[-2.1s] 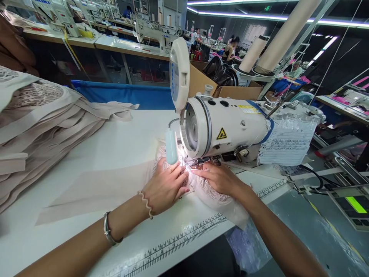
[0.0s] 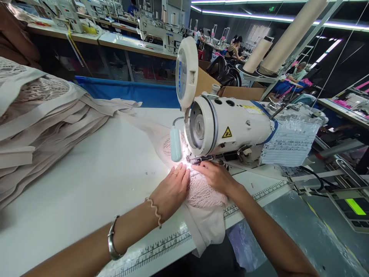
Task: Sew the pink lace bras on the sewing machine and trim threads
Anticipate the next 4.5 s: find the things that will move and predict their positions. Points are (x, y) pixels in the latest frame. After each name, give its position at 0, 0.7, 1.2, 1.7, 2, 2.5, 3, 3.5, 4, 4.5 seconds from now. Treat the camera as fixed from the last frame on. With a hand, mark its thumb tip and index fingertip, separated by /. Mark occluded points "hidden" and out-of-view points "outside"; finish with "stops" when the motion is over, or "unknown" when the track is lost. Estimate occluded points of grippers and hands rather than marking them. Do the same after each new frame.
pale pink lace bra: (187, 172) (182, 176) (181, 176) (173, 175) (170, 175) (171, 171) (168, 166) (165, 163) (165, 161) (162, 157)
left hand: (182, 183)/(190, 170) (179, 173)/(189, 170) (187, 180)/(191, 181) (185, 171)/(184, 176) (181, 173)/(182, 181) (183, 173)/(187, 174) (182, 173)/(183, 179) (186, 177)/(186, 172) (184, 181)/(190, 178) (174, 171)/(188, 170)
right hand: (206, 171)/(191, 167) (200, 170)/(191, 168) (204, 171)/(196, 173) (204, 171)/(190, 171) (203, 172)/(191, 175) (202, 172)/(191, 174) (202, 172)/(194, 177) (202, 172)/(195, 177) (204, 173)/(199, 182) (203, 171)/(194, 174)

